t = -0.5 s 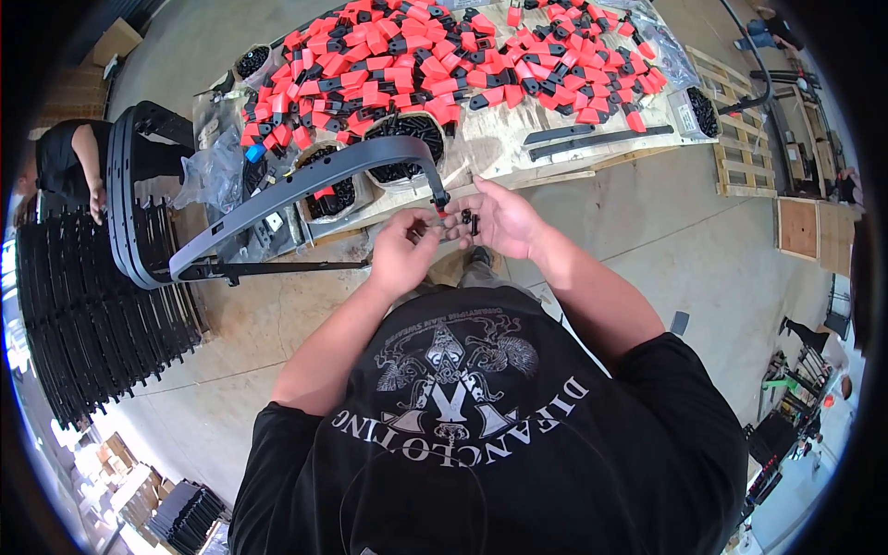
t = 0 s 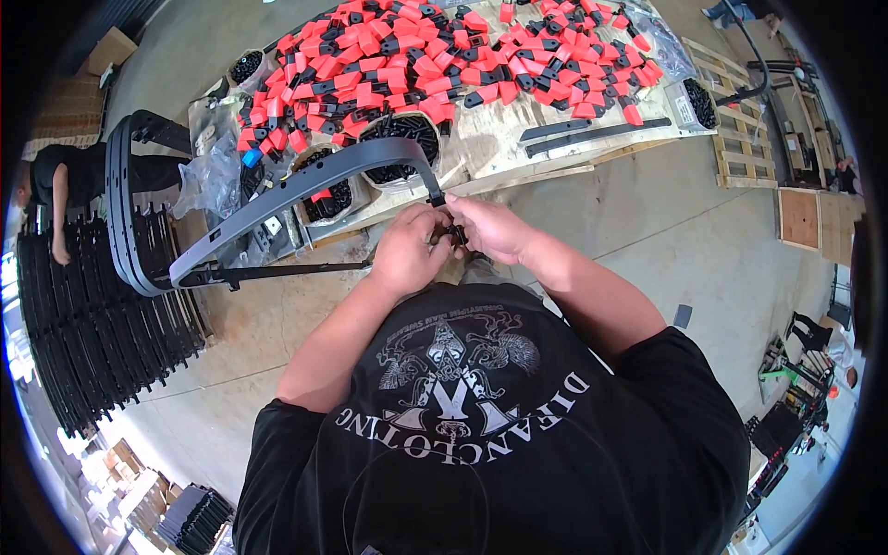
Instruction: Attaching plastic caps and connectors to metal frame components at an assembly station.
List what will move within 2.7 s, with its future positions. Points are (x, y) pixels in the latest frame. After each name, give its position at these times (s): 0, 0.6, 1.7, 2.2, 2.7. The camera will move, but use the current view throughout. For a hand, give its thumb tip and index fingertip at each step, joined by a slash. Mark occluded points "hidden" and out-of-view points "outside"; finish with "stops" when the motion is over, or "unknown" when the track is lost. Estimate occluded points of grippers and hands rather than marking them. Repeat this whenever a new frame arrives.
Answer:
left hand: (445, 242)/(444, 226) (419, 206)/(419, 214) (418, 196)/(420, 214) (421, 205)/(417, 199) (423, 204)/(422, 203)
right hand: (450, 196)/(434, 221) (447, 204)/(456, 205) (441, 205)/(450, 199) stops

